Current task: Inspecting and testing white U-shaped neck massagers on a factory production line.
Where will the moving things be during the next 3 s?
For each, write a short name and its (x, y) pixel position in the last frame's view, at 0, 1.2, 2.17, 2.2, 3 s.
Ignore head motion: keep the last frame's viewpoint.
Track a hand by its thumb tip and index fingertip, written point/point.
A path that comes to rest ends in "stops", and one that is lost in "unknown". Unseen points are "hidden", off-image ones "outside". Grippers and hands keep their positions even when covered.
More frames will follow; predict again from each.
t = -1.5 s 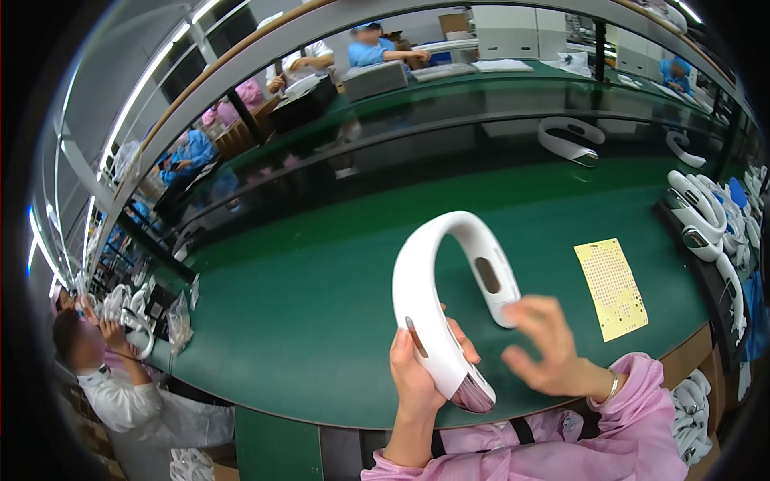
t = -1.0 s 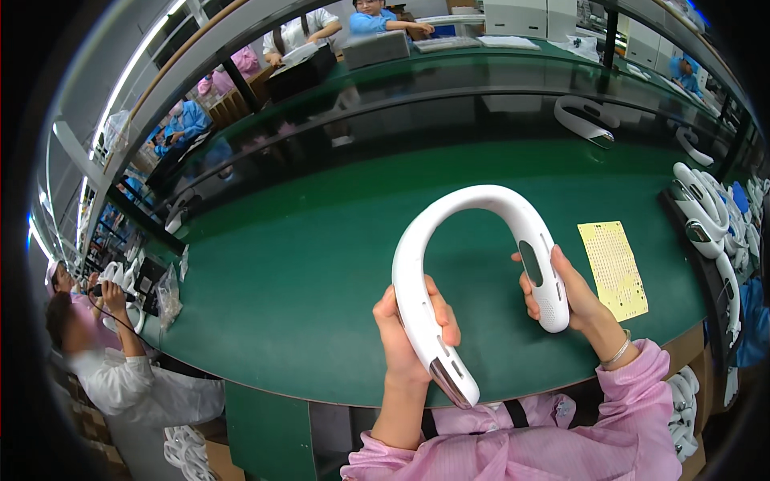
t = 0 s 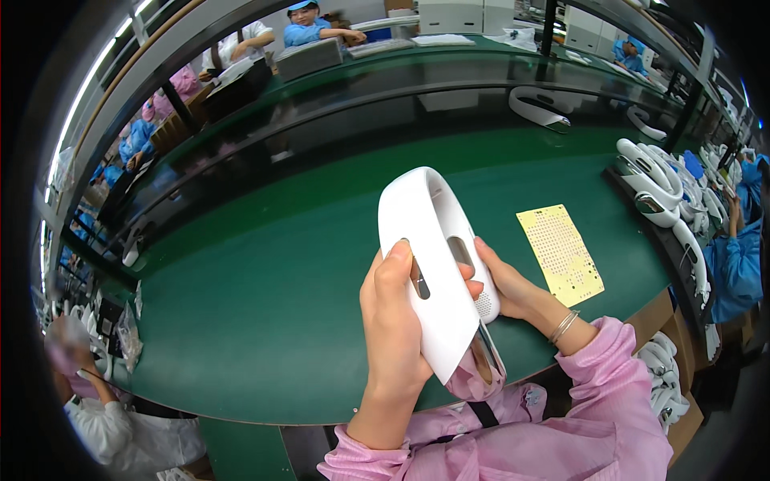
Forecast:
white U-shaped neck massager: (415, 228) (410, 235) (387, 314) (389, 315) (459, 278)
left hand: (386, 242)/(437, 246) (332, 371)/(390, 354) (360, 316)/(382, 296) (367, 317)/(389, 296) (395, 386)/(367, 338)
right hand: (479, 237)/(445, 264) (493, 255)/(458, 265) (464, 378)/(430, 288) (463, 374)/(431, 285) (514, 295)/(518, 260)

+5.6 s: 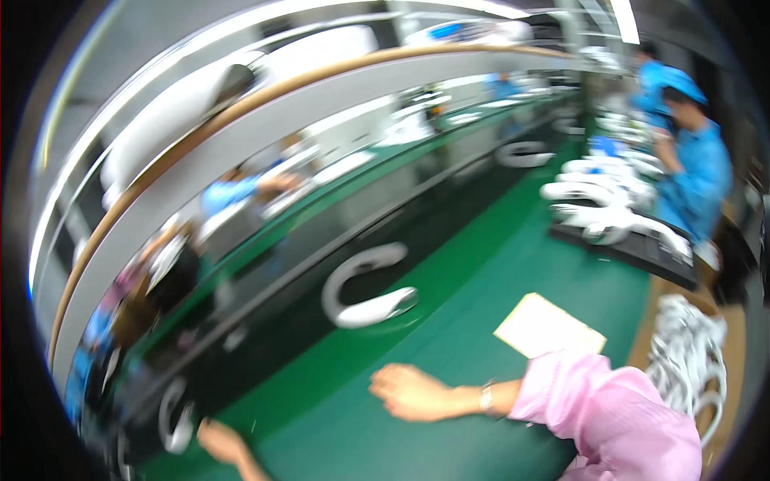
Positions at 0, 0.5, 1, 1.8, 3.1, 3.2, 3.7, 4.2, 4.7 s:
white U-shaped neck massager: (168, 417) hidden hidden (326, 371) (400, 415) (405, 408) (435, 400) (456, 405) (468, 426)
right hand: (391, 402)/(387, 393) (390, 411)/(376, 394) (378, 409)/(360, 387) (468, 392)/(465, 372) (472, 417)/(464, 424) (472, 417)/(462, 424) (478, 421)/(458, 433) (475, 426)/(459, 431) (484, 431)/(461, 428)

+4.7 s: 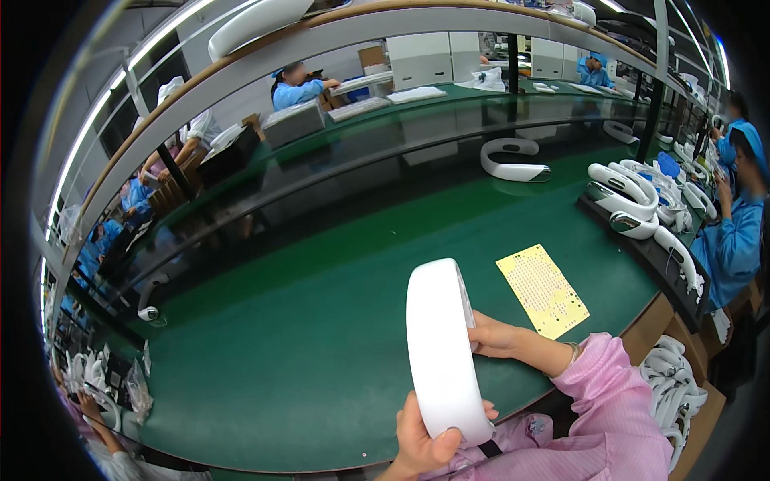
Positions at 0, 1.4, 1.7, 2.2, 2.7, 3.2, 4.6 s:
white U-shaped neck massager: (437, 325) (429, 308) (438, 309) (443, 306) (441, 308) (443, 307) (373, 302)
left hand: (454, 427)/(447, 379) (441, 368)/(444, 320) (471, 380)/(449, 324) (465, 378)/(454, 327) (488, 392)/(441, 323) (489, 393)/(430, 321) (288, 405)/(329, 356)
right hand: (447, 332)/(431, 328) (481, 369)/(462, 312) (484, 388)/(474, 318) (479, 382)/(467, 322) (489, 388)/(475, 316) (485, 397)/(472, 324) (481, 336)/(485, 277)

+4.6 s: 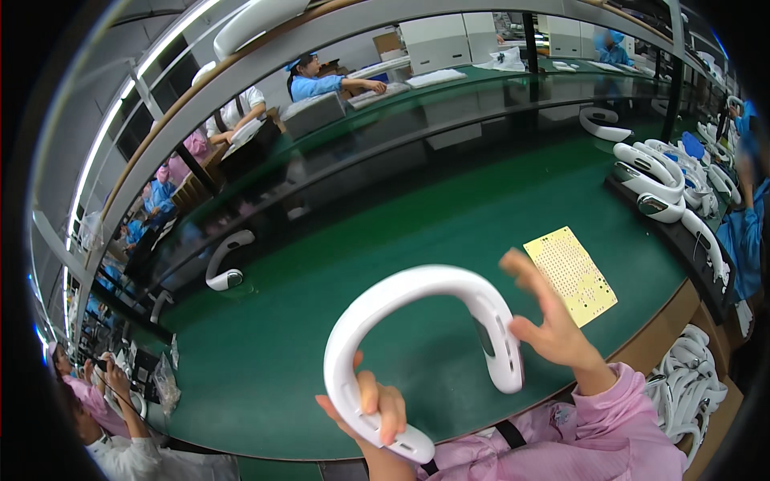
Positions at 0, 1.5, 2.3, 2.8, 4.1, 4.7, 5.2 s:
white U-shaped neck massager: (397, 289) (486, 310) (448, 386) (406, 302) (387, 191) stops
white U-shaped neck massager: (217, 259) (217, 259) (217, 259) (217, 259) (367, 230) (379, 281) (374, 267)
left hand: (311, 393)/(353, 344) (439, 410)/(417, 375) (340, 330)/(390, 335) (352, 320)/(370, 314) (363, 257)/(338, 214) (359, 361)/(418, 339) (343, 341)/(381, 346)
right hand: (507, 323)/(512, 261) (534, 327)/(555, 275) (504, 277)/(487, 294) (451, 235)/(453, 232) (435, 209)/(418, 187) (484, 322)/(466, 303) (479, 315)/(473, 304)

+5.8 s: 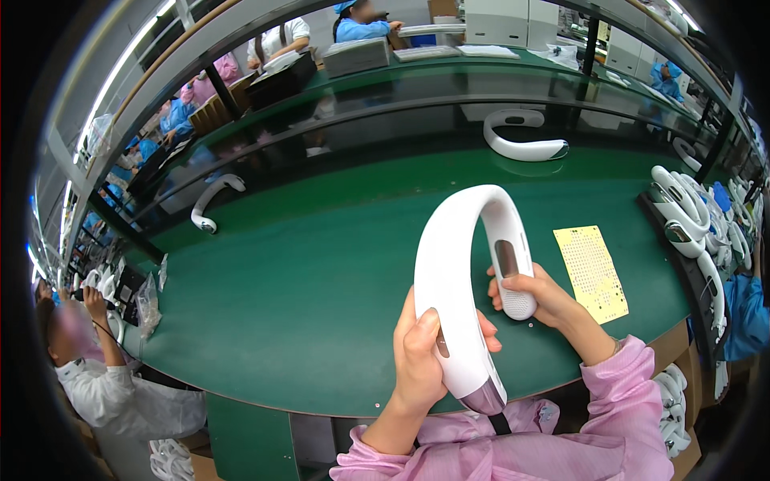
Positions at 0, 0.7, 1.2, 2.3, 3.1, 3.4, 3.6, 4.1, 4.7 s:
white U-shaped neck massager: (448, 234) (421, 242) (390, 263) (403, 269) (450, 247) (411, 213) (454, 219) (458, 239) (495, 258)
left hand: (421, 304)/(460, 291) (421, 296)/(443, 275) (416, 339)/(398, 283) (464, 370)/(458, 344) (430, 284)/(453, 254) (453, 326)/(393, 278) (409, 366)/(392, 290) (405, 297)/(389, 279) (407, 323)/(415, 294)
right hand: (504, 282)/(492, 271) (521, 291)/(486, 290) (477, 368)/(468, 332) (480, 367)/(480, 338) (488, 401)/(473, 290) (480, 367)/(492, 300) (547, 299)/(523, 264) (527, 369)/(508, 297) (537, 317)/(537, 276)

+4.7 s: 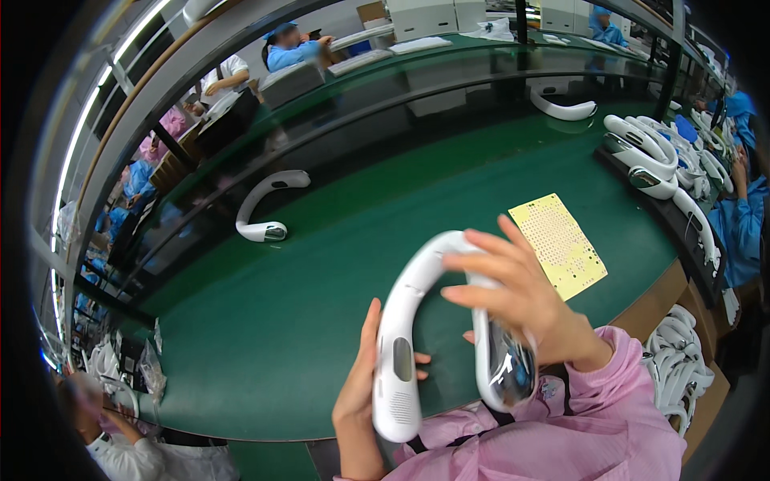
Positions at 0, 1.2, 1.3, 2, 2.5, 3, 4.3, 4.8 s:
white U-shaped neck massager: (427, 262) (425, 376) (425, 374) (432, 112) stops
white U-shaped neck massager: (253, 198) (253, 198) (253, 198) (281, 174) (324, 135) (317, 224) (345, 292) (384, 282)
left hand: (367, 339)/(378, 308) (320, 295)/(360, 290) (323, 294)/(363, 289) (335, 214)/(300, 202) (374, 200)/(344, 186) (345, 323)/(371, 300) (358, 321)/(399, 287) (372, 276)/(411, 254)
right hand: (485, 310)/(463, 275) (466, 244)/(464, 254) (462, 249)/(465, 255) (430, 208)/(426, 197) (421, 210)/(421, 200) (458, 258)/(449, 231) (452, 289)/(442, 272) (448, 285)/(439, 279)

